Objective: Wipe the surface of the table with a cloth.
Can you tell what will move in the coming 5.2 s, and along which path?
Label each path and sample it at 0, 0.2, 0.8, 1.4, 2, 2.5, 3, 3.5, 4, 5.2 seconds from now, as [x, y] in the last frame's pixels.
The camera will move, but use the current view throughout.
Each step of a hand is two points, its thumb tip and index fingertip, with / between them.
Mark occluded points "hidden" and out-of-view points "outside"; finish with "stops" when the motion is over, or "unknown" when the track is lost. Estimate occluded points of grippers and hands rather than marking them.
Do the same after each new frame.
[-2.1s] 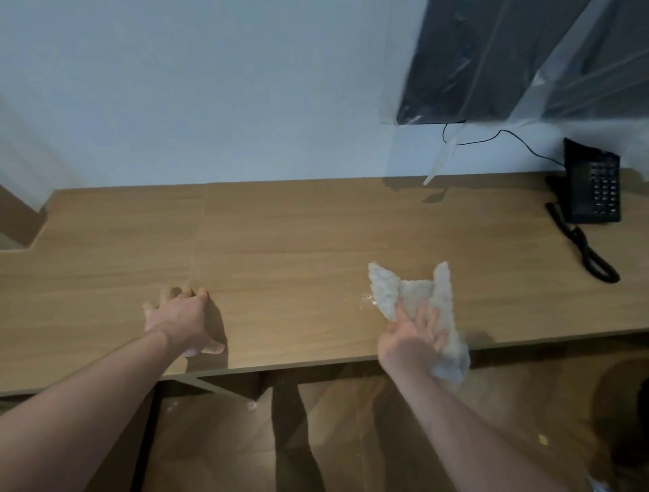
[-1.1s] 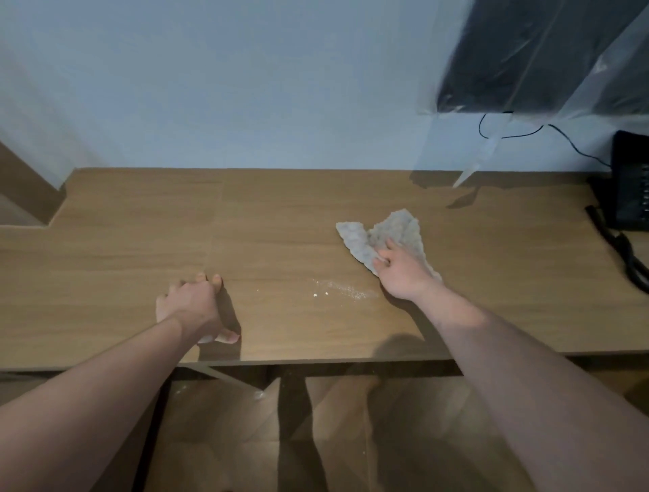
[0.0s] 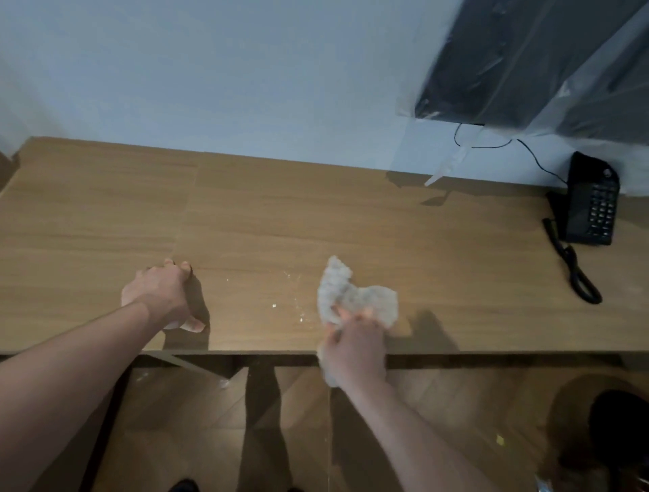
light grey cloth: [352, 301] [323, 296] [390, 315] [399, 272] [297, 320] [383, 294] [383, 290] [325, 309] [318, 307] [180, 287]
left hand: [214, 331]/[187, 277] [214, 331]/[189, 275] [210, 332]/[187, 282] [210, 330]/[185, 282] [208, 329]/[186, 283] [206, 331]/[185, 283] [206, 329]/[185, 282] [204, 327]/[184, 281] [10, 326]/outside outside
right hand: [330, 325]/[333, 303] [316, 306]/[319, 291] [366, 331]/[376, 318] [392, 280]/[405, 274] [302, 345]/[302, 321] [366, 322]/[374, 301] [390, 295]/[394, 280] [299, 349]/[318, 305] [321, 321]/[334, 304] [159, 317]/[162, 279]

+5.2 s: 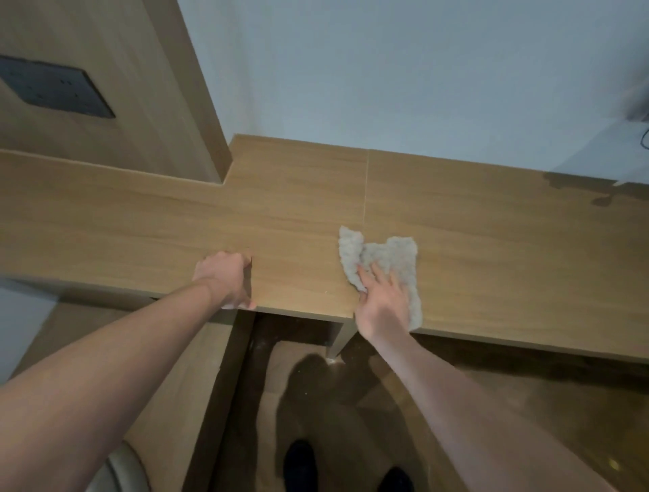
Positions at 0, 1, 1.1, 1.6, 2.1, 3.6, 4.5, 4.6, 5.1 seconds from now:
light grey cloth: [383, 269] [308, 276] [294, 271] [434, 276] [377, 291] [301, 259] [207, 249] [209, 264] [294, 272]
left hand: [252, 307]/[246, 269] [253, 308]/[246, 275] [255, 308]/[249, 270] [255, 305]/[248, 266] [258, 304]/[251, 266] [304, 319]/[288, 279] [225, 285]/[207, 261] [244, 296]/[227, 270] [339, 307]/[315, 274]
right hand: [366, 293]/[365, 260] [309, 302]/[296, 272] [307, 283]/[295, 261] [401, 291]/[419, 262] [406, 316]/[386, 281] [394, 317]/[398, 275] [500, 310]/[494, 282] [491, 323]/[489, 287] [514, 367]/[523, 330]

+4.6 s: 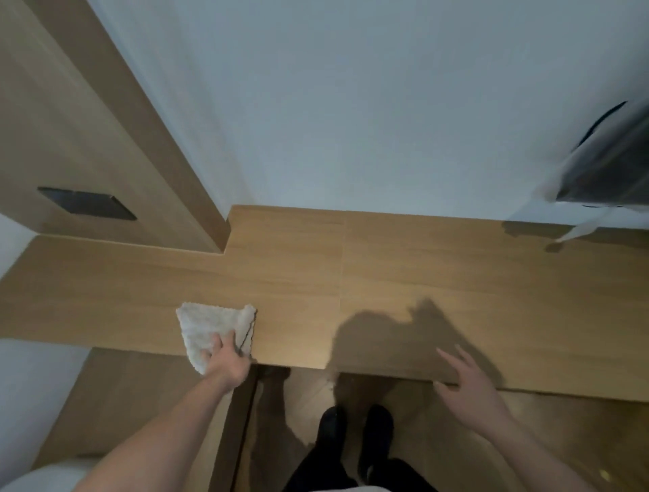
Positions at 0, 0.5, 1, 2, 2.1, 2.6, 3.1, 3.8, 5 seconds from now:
light grey cloth: [215, 331] [282, 335] [392, 343] [552, 355] [545, 349] [630, 359] outside outside outside
left hand: [244, 356]/[230, 333] [319, 364]/[300, 333] [446, 378]/[404, 342] [491, 382]/[478, 349] [495, 388]/[484, 351] [559, 415]/[526, 366] [621, 419]/[583, 370] [635, 410]/[596, 368] [647, 417]/[600, 376]
right hand: [433, 381]/[435, 347] [454, 415]/[467, 380] [605, 453]/[589, 420] [572, 390]/[562, 344] [544, 386]/[531, 339] [646, 395]/[625, 362] outside/[638, 355] outside outside

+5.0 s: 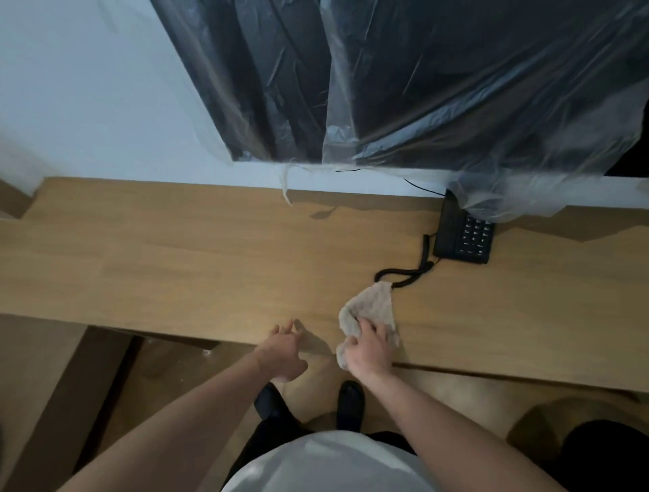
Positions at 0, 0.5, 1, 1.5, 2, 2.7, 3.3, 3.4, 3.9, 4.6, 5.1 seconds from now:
light grey cloth: [368, 318] [454, 315] [315, 308] [324, 285] [135, 275] [49, 268] [189, 313] [179, 287] [175, 284] [310, 316] [385, 339]
left hand: [304, 361]/[299, 328] [278, 361]/[274, 327] [283, 354]/[279, 328] [195, 334]/[192, 322] [117, 307]/[125, 279] [52, 282]/[63, 274] [165, 322]/[192, 313] [154, 291]/[178, 276] [185, 307]/[195, 290] [230, 348]/[244, 315] [260, 350]/[270, 317]
right hand: [352, 337]/[358, 318] [461, 333]/[469, 312] [329, 323]/[325, 297] [313, 315]/[318, 291] [145, 289]/[155, 271] [183, 314]/[199, 286] [203, 346]/[224, 318] [207, 341]/[228, 314] [248, 361]/[275, 331] [301, 334]/[313, 295] [395, 355]/[392, 332]

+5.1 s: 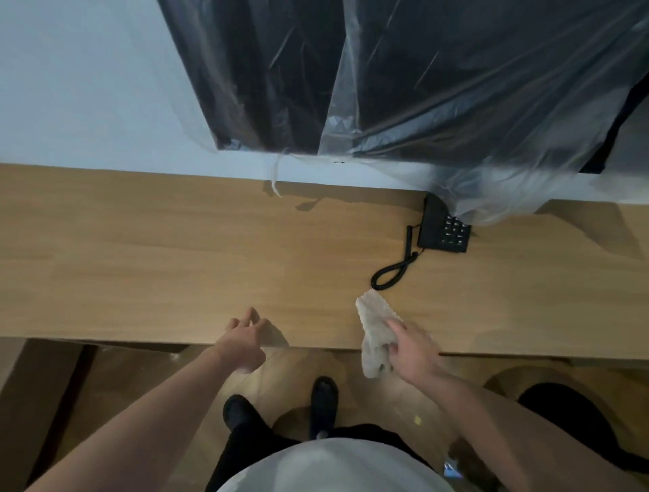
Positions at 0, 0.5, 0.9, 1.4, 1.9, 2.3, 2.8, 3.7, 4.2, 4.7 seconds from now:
light grey cloth: [381, 331] [452, 301] [384, 304] [378, 317] [290, 307] [269, 307] [99, 300] [31, 287] [170, 277] [234, 284]
left hand: [255, 352]/[262, 316] [265, 342]/[268, 308] [263, 341]/[270, 308] [266, 342]/[266, 314] [299, 341]/[308, 308] [274, 341]/[276, 310] [120, 322]/[113, 297] [60, 304]/[65, 293] [147, 299]/[148, 267] [191, 330]/[207, 293]
right hand: [392, 345]/[387, 323] [433, 317]/[441, 296] [398, 323]/[391, 295] [360, 342]/[369, 312] [354, 338]/[342, 307] [346, 346]/[343, 306] [262, 330]/[260, 293] [237, 336]/[252, 304] [232, 336]/[244, 300] [245, 332]/[268, 287]

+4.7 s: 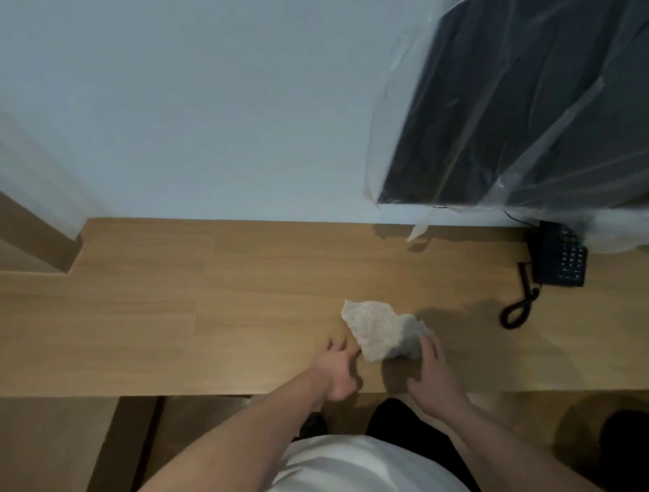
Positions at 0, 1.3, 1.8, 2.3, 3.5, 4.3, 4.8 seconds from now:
light grey cloth: [383, 330] [525, 365] [574, 357] [442, 362] [585, 350] [577, 346] [560, 322]
left hand: [357, 380]/[355, 340] [394, 397]/[382, 357] [419, 414]/[405, 377] [411, 426]/[403, 380] [461, 396]/[440, 358] [501, 397]/[471, 365] [489, 391]/[462, 345]
right hand: [409, 379]/[421, 332] [505, 384]/[504, 353] [571, 371]/[571, 347] [454, 379]/[450, 358] [590, 367]/[591, 356] [589, 369]/[576, 346] [576, 335]/[559, 313]

